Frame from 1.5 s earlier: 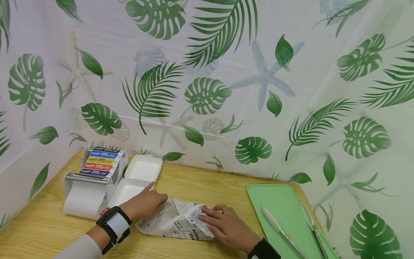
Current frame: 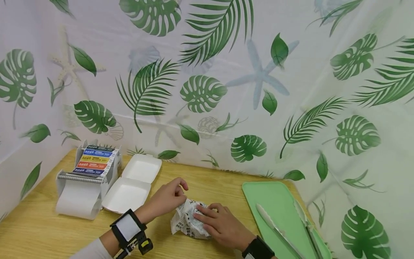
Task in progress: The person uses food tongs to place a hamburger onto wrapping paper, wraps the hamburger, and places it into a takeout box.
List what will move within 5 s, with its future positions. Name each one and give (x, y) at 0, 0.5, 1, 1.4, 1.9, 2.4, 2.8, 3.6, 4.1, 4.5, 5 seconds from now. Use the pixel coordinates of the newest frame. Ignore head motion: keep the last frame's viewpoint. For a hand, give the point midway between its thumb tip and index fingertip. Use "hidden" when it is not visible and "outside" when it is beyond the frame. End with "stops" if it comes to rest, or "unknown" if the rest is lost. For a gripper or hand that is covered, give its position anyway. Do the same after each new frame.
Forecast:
hamburger wrapped in printed paper: (191, 219) (189, 219) (190, 219) (195, 222) (200, 222) (201, 223) (197, 224) (193, 232) (194, 237) stops
right hand: (205, 211) (205, 212) (205, 212) (206, 213) (210, 208) (213, 205) (210, 206) (213, 214) (210, 218) (210, 222) (211, 224)

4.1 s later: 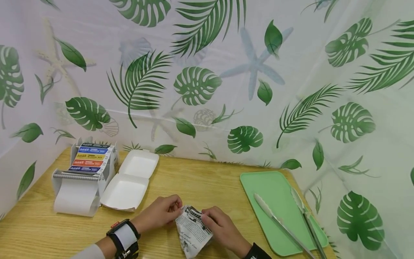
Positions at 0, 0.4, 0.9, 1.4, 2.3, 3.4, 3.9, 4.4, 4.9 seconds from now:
left hand: (192, 204) (186, 207) (183, 208) unknown
right hand: (208, 210) (209, 214) (209, 216) (209, 215) (214, 216) (214, 216) (216, 213) (207, 218) (204, 217)

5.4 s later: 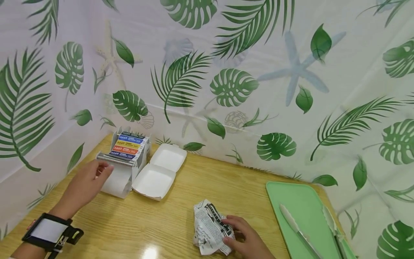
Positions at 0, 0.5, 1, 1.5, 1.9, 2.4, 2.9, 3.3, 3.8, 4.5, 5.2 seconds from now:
hamburger wrapped in printed paper: (212, 228) (212, 228) (212, 228) (212, 228) (212, 228) (212, 228) (212, 229) (213, 228) (213, 229) (213, 236) (214, 237)
dark green sticker label: hidden hidden (118, 157) (117, 159) (116, 160) (116, 160) (116, 160) (117, 160) (173, 163) (227, 238) (228, 235)
label roll with white backing strip: (118, 180) (114, 178) (109, 182) (109, 183) (108, 185) (111, 183) stops
left hand: (128, 164) (118, 171) (116, 171) (116, 176) (114, 179) (113, 165) (114, 156) (117, 152) (181, 161) (234, 214) (234, 215)

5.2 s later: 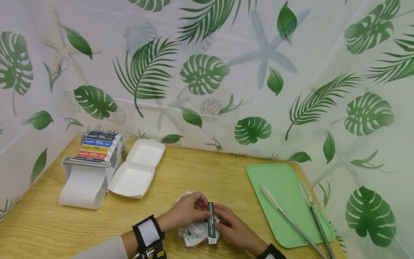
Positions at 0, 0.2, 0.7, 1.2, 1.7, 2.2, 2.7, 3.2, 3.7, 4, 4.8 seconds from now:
hamburger wrapped in printed paper: (197, 227) (198, 226) (198, 225) (199, 224) (199, 223) (199, 223) (199, 224) (194, 220) (196, 220) (204, 219) (218, 221)
white clamshell takeout box: (138, 168) (138, 168) (138, 168) (138, 168) (138, 168) (138, 168) (138, 168) (139, 167) (138, 169) (141, 179) (158, 197)
left hand: (216, 203) (216, 204) (216, 207) (216, 206) (218, 205) (216, 208) (211, 198) (156, 183) (152, 196) (157, 208) unknown
right hand: (217, 207) (219, 205) (217, 208) (217, 208) (217, 208) (218, 207) (217, 207) (208, 207) (209, 209) (216, 210) (228, 212)

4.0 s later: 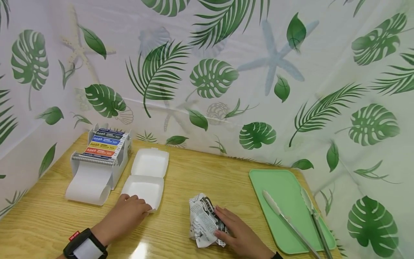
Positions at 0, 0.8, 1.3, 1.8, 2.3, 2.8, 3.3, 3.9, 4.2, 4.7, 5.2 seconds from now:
hamburger wrapped in printed paper: (207, 221) (221, 224) (222, 225) (220, 216) (169, 238) (171, 240) (172, 241) (175, 238) stops
white clamshell takeout box: (146, 178) (163, 196) (177, 211) (177, 211) (177, 211) (177, 211) (177, 211) (174, 213) stops
dark green sticker label: hidden hidden (235, 224) (234, 221) (184, 242) stops
right hand: (219, 212) (231, 215) (236, 211) (230, 209) (187, 226) (192, 229) (193, 229) (192, 229) (192, 229) (195, 227) (198, 232)

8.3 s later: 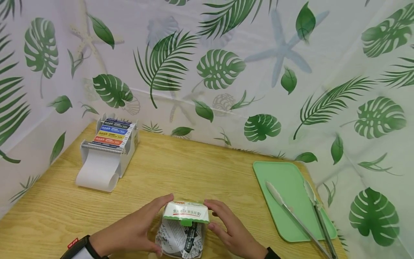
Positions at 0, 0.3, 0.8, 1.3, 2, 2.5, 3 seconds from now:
hamburger wrapped in printed paper: (180, 237) (180, 241) (194, 217) (200, 208) hidden hidden hidden
white clamshell takeout box: (184, 219) (185, 225) (189, 213) (192, 205) (197, 199) stops
left hand: (180, 213) (180, 217) (188, 196) (191, 188) (195, 183) stops
right hand: (212, 204) (213, 211) (214, 196) (214, 191) (213, 184) stops

